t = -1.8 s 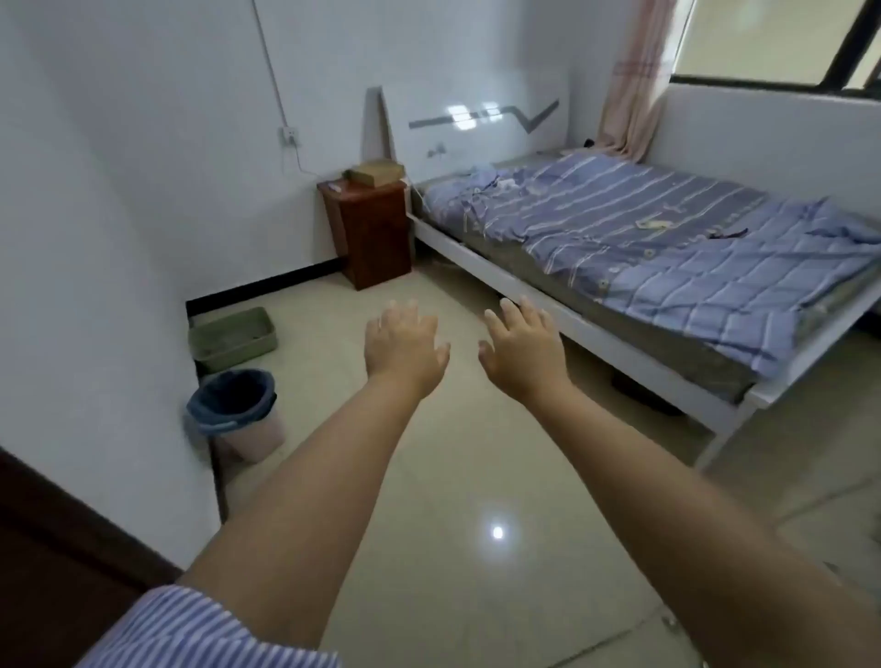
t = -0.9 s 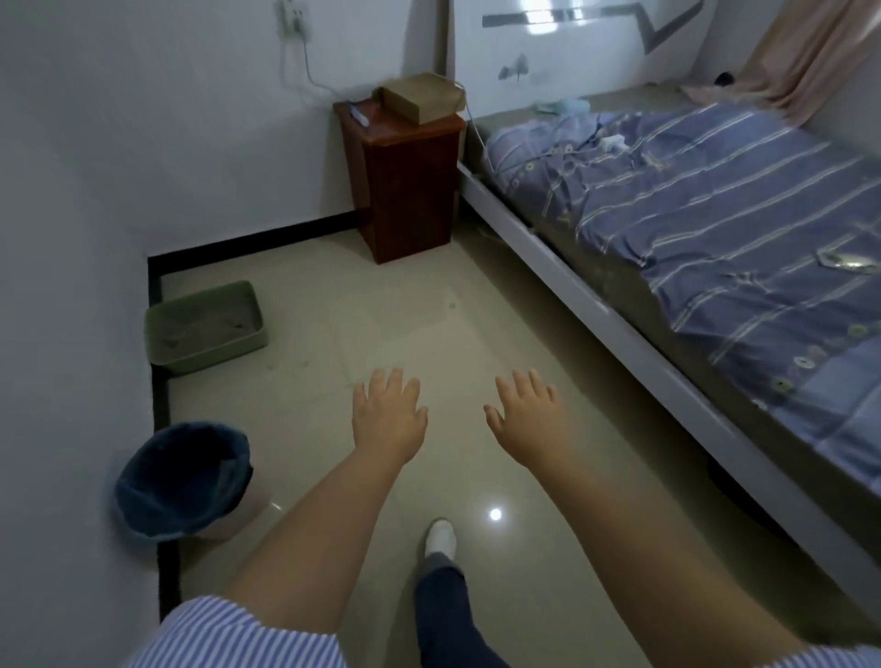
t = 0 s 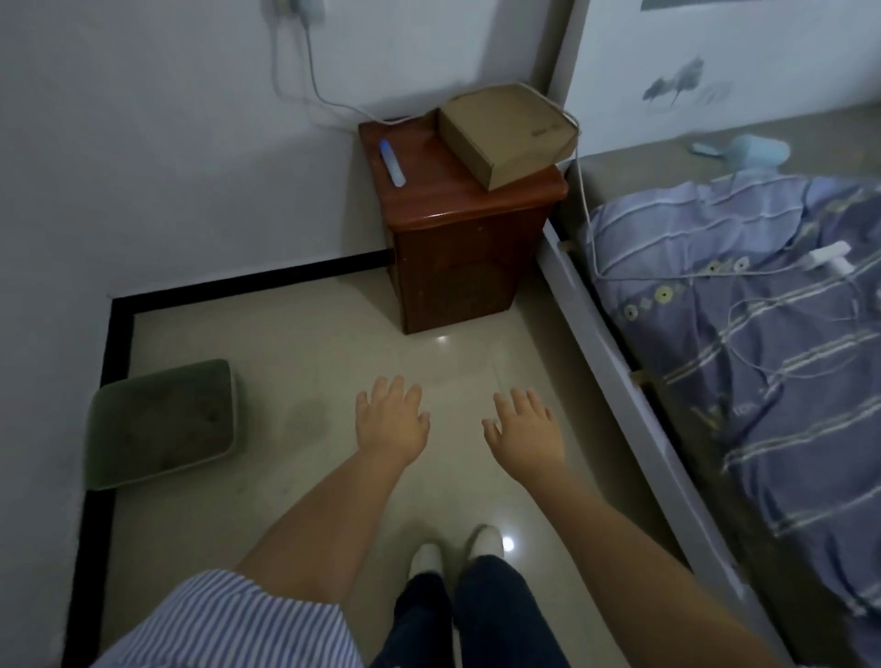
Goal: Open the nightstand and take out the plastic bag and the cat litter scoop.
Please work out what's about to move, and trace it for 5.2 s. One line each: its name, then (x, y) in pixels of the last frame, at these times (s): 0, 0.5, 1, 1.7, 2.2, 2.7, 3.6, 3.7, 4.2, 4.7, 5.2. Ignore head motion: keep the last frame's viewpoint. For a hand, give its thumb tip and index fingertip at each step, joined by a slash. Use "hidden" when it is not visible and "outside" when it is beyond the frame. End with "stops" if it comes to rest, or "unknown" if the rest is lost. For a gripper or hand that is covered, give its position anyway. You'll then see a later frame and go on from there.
red-brown wooden nightstand door: (465, 287) (465, 287) (458, 279) (492, 295) (523, 315) (556, 307) (518, 306) stops
clear plastic bag with red print: hidden hidden hidden hidden hidden hidden (421, 261) (421, 261) (418, 255) (429, 293) (447, 301)
left hand: (424, 406)/(415, 378) (430, 288)/(418, 277) (415, 265)/(399, 255) (415, 328)/(424, 314) (499, 296)/(510, 283) (573, 301)/(581, 286) (402, 306)/(402, 295) (403, 303)/(401, 293) (403, 293)/(404, 290) (426, 329)/(422, 308) (438, 320)/(439, 318)
right hand: (485, 417)/(497, 387) (466, 293)/(469, 282) (461, 287)/(461, 277) (457, 288)/(471, 285) (519, 323)/(525, 325) (587, 341)/(596, 326) (438, 308)/(438, 300) (435, 304)/(436, 299) (417, 276)/(413, 259) (441, 304)/(440, 304) (465, 319)/(461, 322)

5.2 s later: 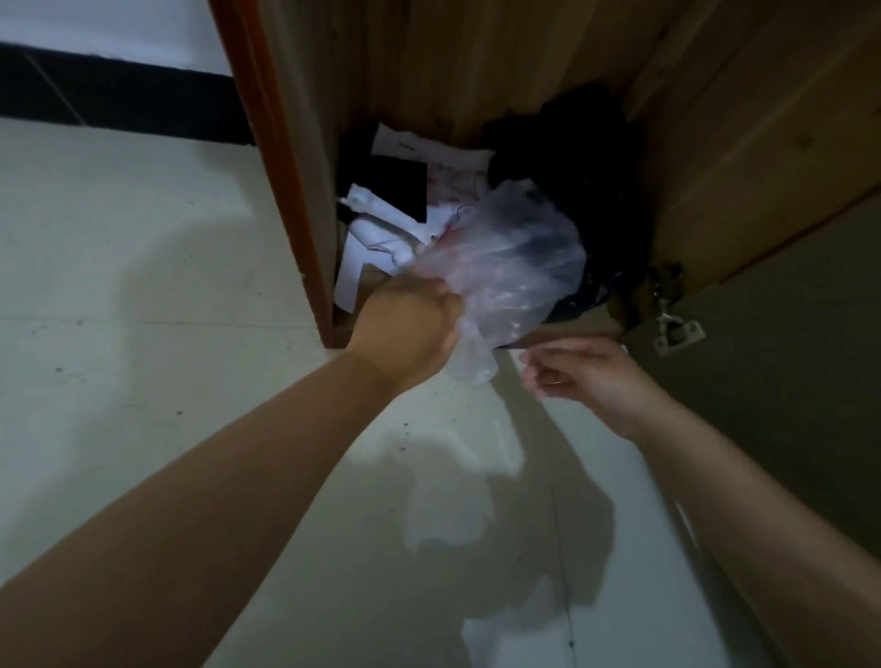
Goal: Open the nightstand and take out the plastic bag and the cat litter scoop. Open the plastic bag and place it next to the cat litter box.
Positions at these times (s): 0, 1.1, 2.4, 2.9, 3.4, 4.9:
red-brown wooden nightstand door: (791, 372) (791, 372) (791, 372) (791, 372) (791, 372) (646, 195)
clear plastic bag with red print: (502, 273) (276, 510) outside outside stops
white slotted cat litter scoop: hidden (413, 291) outside outside stops
left hand: (440, 332)/(443, 326) (190, 454)/(196, 470) unknown
right hand: (531, 355)/(519, 364) (376, 300)/(425, 305) outside outside outside (524, 142)/outside

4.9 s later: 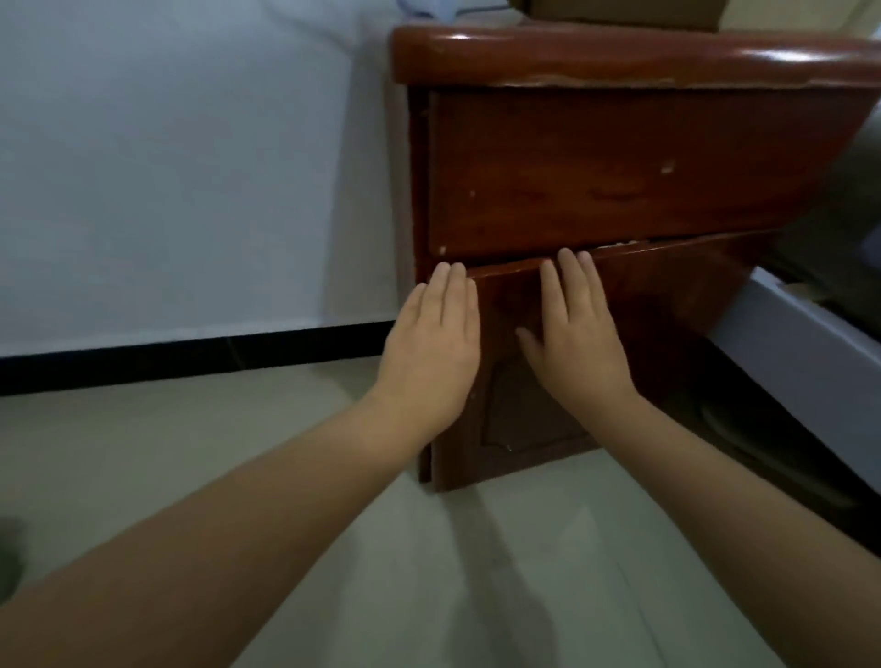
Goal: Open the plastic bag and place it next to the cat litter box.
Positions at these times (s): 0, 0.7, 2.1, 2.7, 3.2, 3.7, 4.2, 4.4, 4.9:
left hand: (449, 347)/(465, 264) outside outside outside outside unknown
right hand: (530, 353)/(552, 289) outside outside outside outside unknown

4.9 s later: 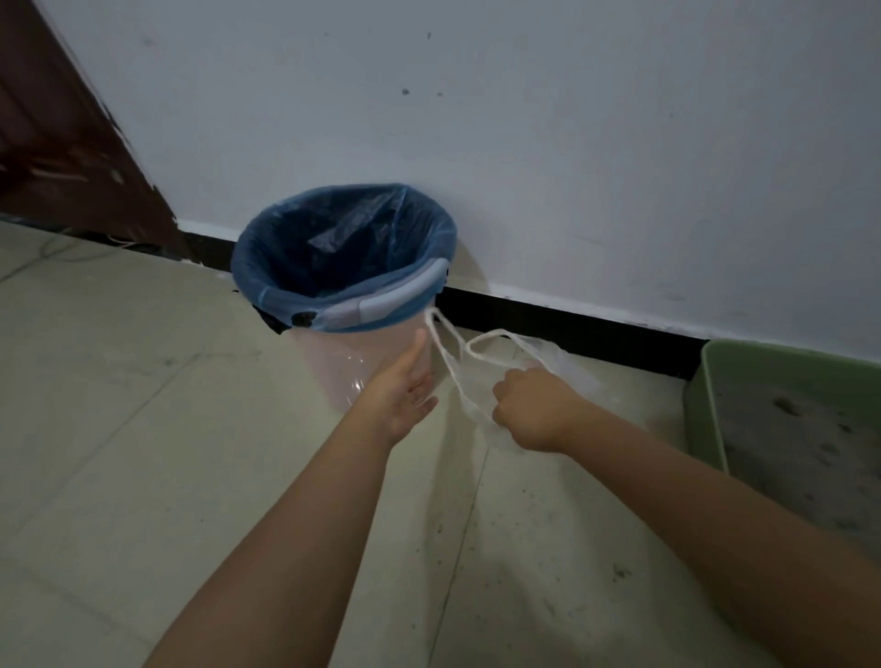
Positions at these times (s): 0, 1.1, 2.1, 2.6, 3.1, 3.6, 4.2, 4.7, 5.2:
clear plastic bag with red print: (516, 379) (490, 413) (548, 429) (546, 433) (532, 430) (540, 373) (501, 384) (497, 477) (516, 495)
left hand: (431, 328)/(426, 347) (457, 442)/(431, 442) (508, 398)/(503, 429) (469, 379)/(467, 404) (427, 376)/(441, 381) (504, 368)/(509, 404) (475, 387)/(482, 371) (465, 412)/(474, 419) (426, 443)/(437, 430)
right hand: (509, 409)/(505, 410) (547, 368)/(535, 366) (595, 388)/(588, 384) (602, 401)/(614, 424) (592, 382)/(607, 408) (567, 399)/(564, 395) (600, 417)/(598, 421) (545, 420)/(529, 403) (585, 436)/(577, 439)

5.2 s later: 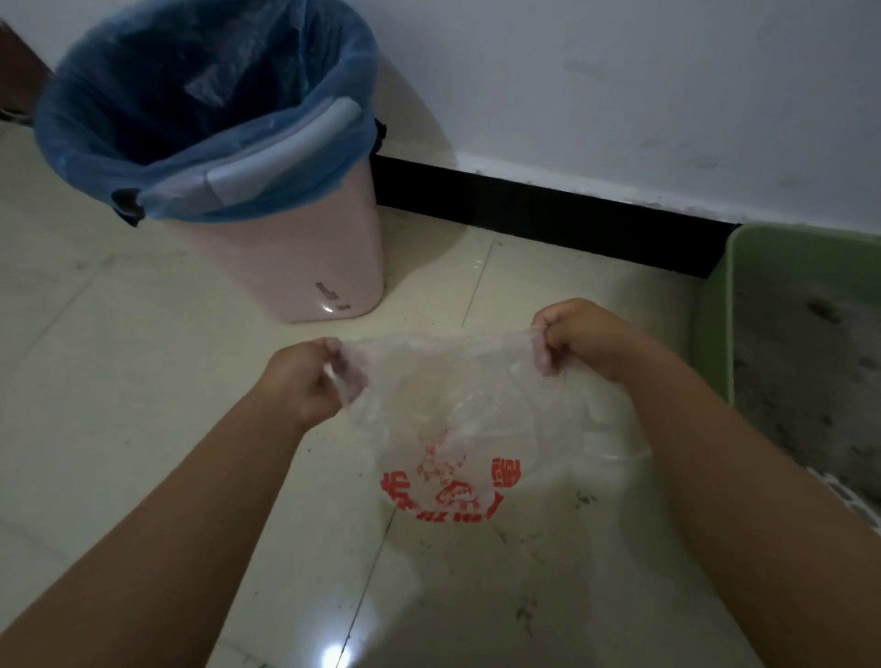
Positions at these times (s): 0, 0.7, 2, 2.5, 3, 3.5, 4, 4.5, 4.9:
clear plastic bag with red print: (461, 424) (642, 437) (610, 361) (614, 338) (614, 406) (579, 399) (576, 372) (563, 392) (572, 406)
left hand: (351, 363)/(355, 349) (599, 373)/(598, 328) (494, 290)/(510, 308) (517, 312)/(518, 304) (547, 311)/(556, 332) (577, 296)/(561, 335) (504, 370)/(485, 366) (464, 354)/(469, 349) (521, 343)/(509, 333)
right hand: (557, 351)/(540, 359) (769, 367)/(773, 367) outside/(813, 254) (734, 264)/(707, 288) (714, 321)/(707, 340) (652, 344)/(677, 380) (657, 376)/(678, 359) (612, 404)/(614, 382) (585, 429)/(590, 400)

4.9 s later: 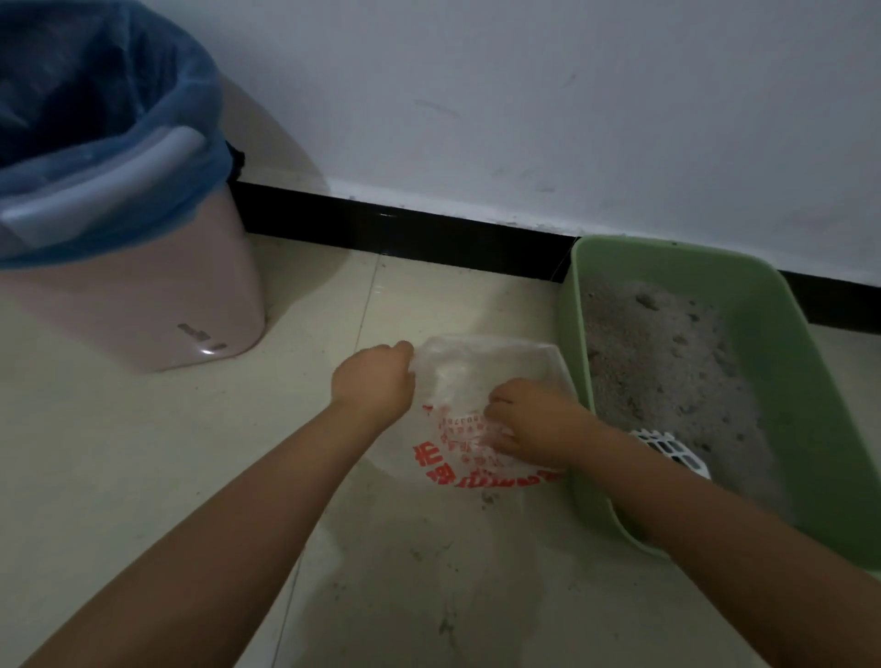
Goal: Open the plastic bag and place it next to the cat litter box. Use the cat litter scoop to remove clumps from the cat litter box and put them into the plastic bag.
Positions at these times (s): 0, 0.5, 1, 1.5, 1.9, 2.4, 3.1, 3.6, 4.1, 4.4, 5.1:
clear plastic bag with red print: (465, 413) (457, 382) (454, 377) (454, 377) (454, 377) (454, 377) (454, 377) (454, 377) (454, 377) (454, 377) (479, 406)
white slotted cat litter scoop: (674, 455) (674, 455) (674, 455) (706, 486) (828, 478) (760, 484) (723, 403) (744, 405) (747, 401) (718, 396) (528, 379)
left hand: (409, 362)/(398, 353) (403, 381)/(376, 378) (525, 388)/(513, 379) (607, 437)/(581, 439) (613, 435)/(590, 435) (613, 435)/(592, 435) (610, 433)/(589, 432) (610, 430)/(588, 432) (610, 436)/(589, 439) (558, 377)/(554, 347) (429, 354)/(434, 367)
right hand: (476, 434)/(480, 405) (527, 395)/(517, 379) (639, 377)/(623, 378) (745, 527)/(737, 503) (868, 506)/outside (778, 506)/(817, 539) (710, 438)/(714, 458) (730, 446)/(748, 471) (724, 445)/(740, 466) (707, 445)/(714, 462) (559, 411)/(553, 395)

